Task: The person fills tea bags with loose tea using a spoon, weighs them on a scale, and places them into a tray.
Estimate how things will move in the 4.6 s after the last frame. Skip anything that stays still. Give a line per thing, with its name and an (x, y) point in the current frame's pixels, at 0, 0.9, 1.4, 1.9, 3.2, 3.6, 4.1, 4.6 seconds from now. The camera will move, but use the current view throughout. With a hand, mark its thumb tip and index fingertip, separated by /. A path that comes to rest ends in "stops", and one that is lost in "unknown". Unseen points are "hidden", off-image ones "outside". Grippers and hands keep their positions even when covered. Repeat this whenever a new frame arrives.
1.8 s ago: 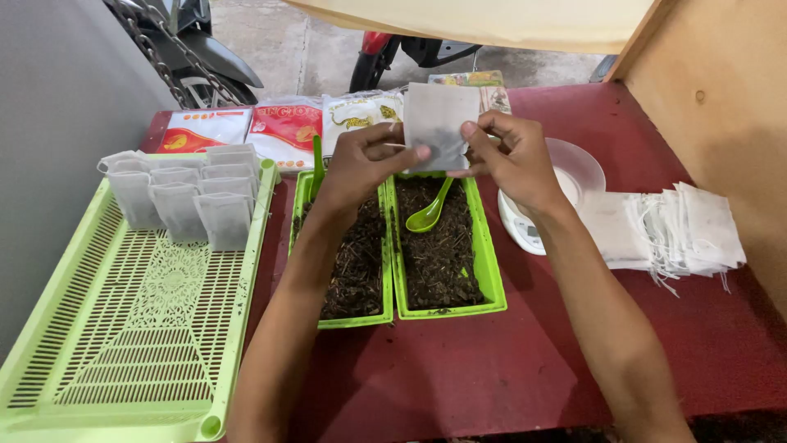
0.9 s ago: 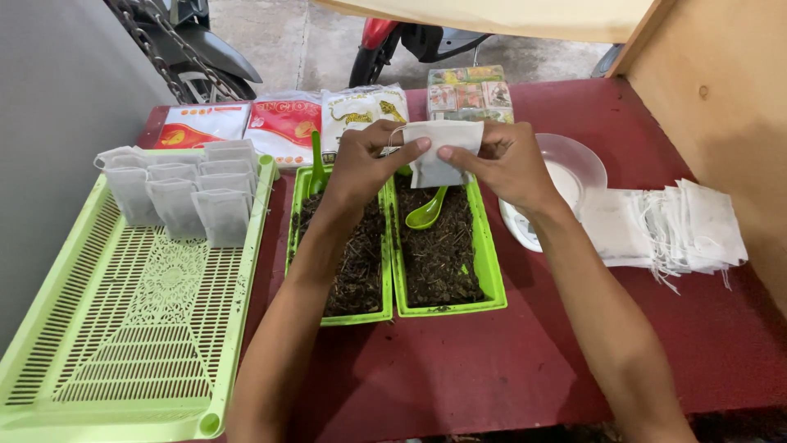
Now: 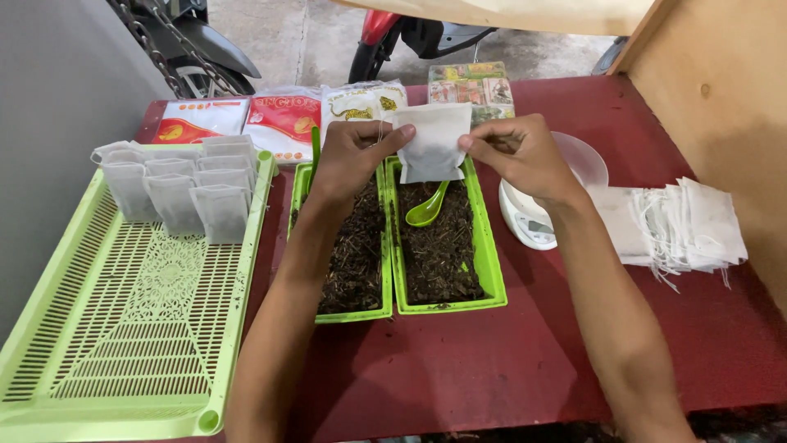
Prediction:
white filled tea bag: (432, 143) (469, 155) (550, 163) (557, 173) (550, 168) (542, 144) (508, 118) (496, 108)
clear plastic bowl: (563, 172) (563, 172) (563, 172) (563, 172) (577, 168) (574, 145) (537, 121) (526, 109)
left hand: (415, 127)/(415, 132) (449, 143)/(450, 133) (537, 146)/(546, 129) (537, 161)/(536, 143) (516, 147)/(520, 145) (508, 152)/(503, 146) (470, 110)/(463, 105) (463, 109)/(455, 100)
right hand: (461, 145)/(461, 150) (495, 144)/(496, 139) (577, 155)/(585, 161) (580, 164)/(589, 169) (608, 168)/(594, 150) (630, 147)/(616, 129) (532, 190)/(540, 168) (545, 186)/(544, 159)

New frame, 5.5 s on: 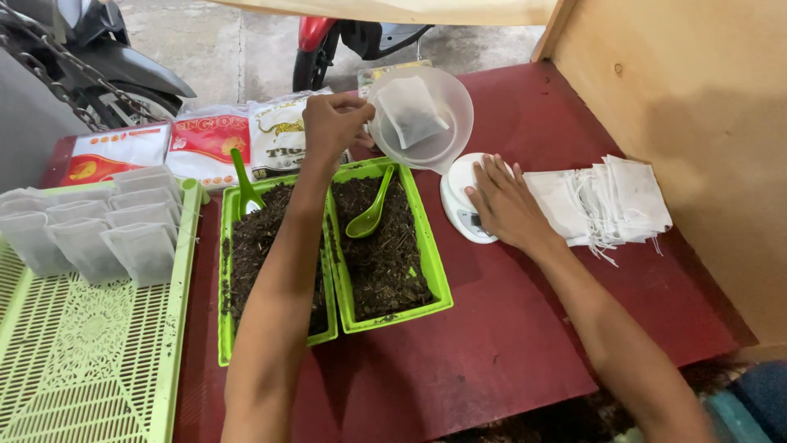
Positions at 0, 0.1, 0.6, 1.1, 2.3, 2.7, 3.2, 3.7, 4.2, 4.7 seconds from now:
white filled tea bag: (411, 112) (412, 110) (413, 110) (416, 109) (416, 112) (419, 115) (436, 128) (469, 154) (481, 163) (481, 163)
clear plastic bowl: (419, 117) (420, 115) (422, 115) (425, 115) (425, 117) (427, 121) (443, 133) (479, 159) (486, 169) (486, 172)
left hand: (380, 114)/(372, 105) (375, 109)/(366, 104) (376, 111)/(369, 105) (379, 110)/(370, 104) (381, 113)/(370, 105) (383, 119)/(376, 110) (399, 128)/(393, 122) (434, 151)/(432, 147) (442, 148)/(448, 136) (447, 154)/(450, 137)
right hand: (467, 192)/(473, 167) (459, 200)/(463, 173) (472, 191)/(479, 166) (470, 190)/(470, 163) (449, 209)/(437, 191) (462, 200)/(466, 174) (484, 196)/(480, 193) (535, 150)/(536, 129) (533, 169)/(531, 136) (535, 166)/(530, 140)

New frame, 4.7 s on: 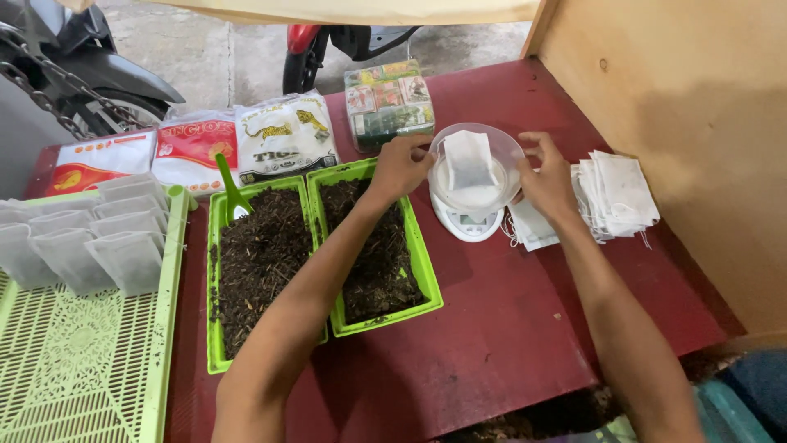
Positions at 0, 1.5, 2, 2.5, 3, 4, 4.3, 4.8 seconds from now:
white filled tea bag: (470, 161) (479, 154) (479, 154) (479, 157) (475, 165) (476, 166) (477, 148) (473, 134)
left hand: (435, 152)/(438, 136) (462, 147)/(456, 144) (460, 151)/(457, 146) (464, 166)/(460, 148) (463, 163)/(456, 149) (458, 164)/(454, 164) (457, 145)/(452, 141) (450, 129)/(447, 124)
right hand: (522, 162)/(517, 136) (499, 165)/(505, 153) (497, 158)/(500, 155) (492, 168)/(500, 157) (490, 166)/(493, 160) (498, 169)/(500, 163) (500, 151)/(501, 146) (496, 136)/(499, 126)

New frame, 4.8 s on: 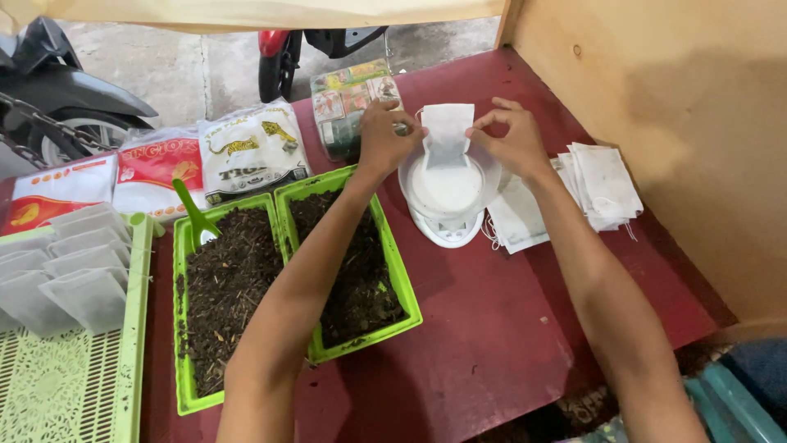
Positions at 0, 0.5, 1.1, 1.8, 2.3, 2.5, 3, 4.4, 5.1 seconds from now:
left hand: (423, 131)/(419, 126) (425, 131)/(422, 125) (414, 149)/(419, 140) (408, 165)/(409, 144) (405, 167)/(408, 146) (407, 167)/(409, 148) (408, 160)/(409, 144) (426, 125)/(431, 102) (387, 133)/(393, 117)
right hand: (470, 137)/(472, 127) (470, 132)/(471, 123) (494, 206)/(482, 146) (462, 235)/(457, 167) (458, 238)/(457, 164) (458, 239)/(457, 161) (458, 240)/(454, 168) (467, 139)/(465, 128) (476, 139)/(475, 131)

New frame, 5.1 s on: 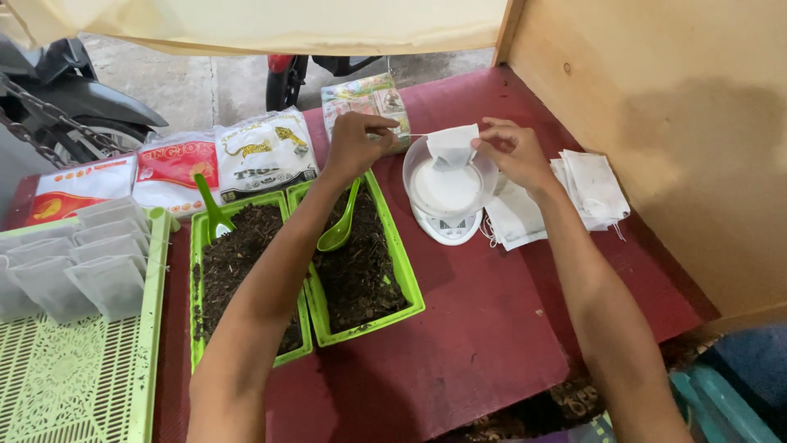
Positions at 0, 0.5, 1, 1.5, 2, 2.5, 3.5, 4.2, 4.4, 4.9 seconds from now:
white filled tea bag: (451, 148) (456, 152) (453, 148) (452, 155) (447, 161) (451, 155) (456, 168) stops
left hand: (393, 138)/(399, 124) (434, 163)/(432, 145) (438, 167)/(430, 156) (438, 172)/(431, 157) (442, 175)/(445, 156) (448, 167)/(428, 128) (446, 165)/(436, 161) (432, 177)/(426, 169) (440, 175)/(421, 130) (431, 169)/(427, 163)
right hand: (475, 144)/(474, 137) (470, 148)/(475, 136) (470, 158)/(472, 148) (468, 164)/(472, 157) (457, 170)/(466, 155) (462, 169)/(466, 152) (468, 166)/(473, 163) (474, 174)/(475, 153) (466, 175)/(473, 175) (472, 172)/(473, 168)

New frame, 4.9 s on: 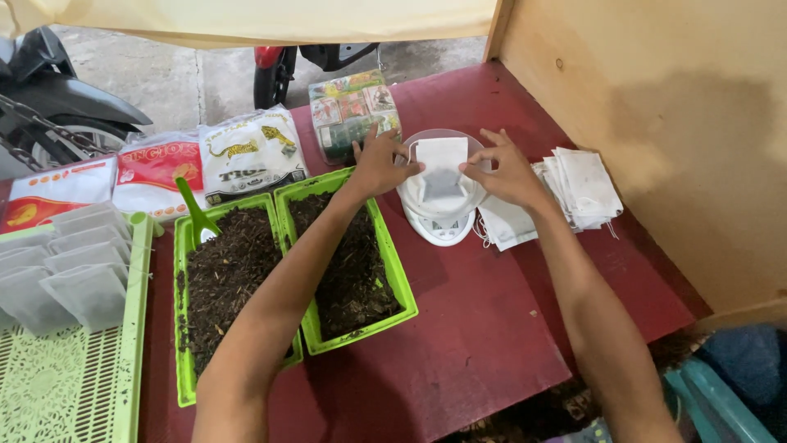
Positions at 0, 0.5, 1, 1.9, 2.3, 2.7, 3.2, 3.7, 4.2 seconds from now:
left hand: (422, 170)/(417, 164) (414, 149)/(419, 133) (402, 162)/(415, 152) (430, 185)/(426, 172) (452, 177)/(455, 166) (460, 154)/(454, 143) (453, 138)/(451, 128) (439, 131)/(436, 126) (454, 146)/(454, 133)
right hand: (464, 174)/(465, 169) (472, 158)/(468, 131) (482, 163)/(469, 139) (465, 181)/(467, 173) (460, 182)/(461, 177) (460, 187)/(455, 177) (464, 189)/(460, 183) (465, 190)/(460, 183) (456, 184)/(459, 173)

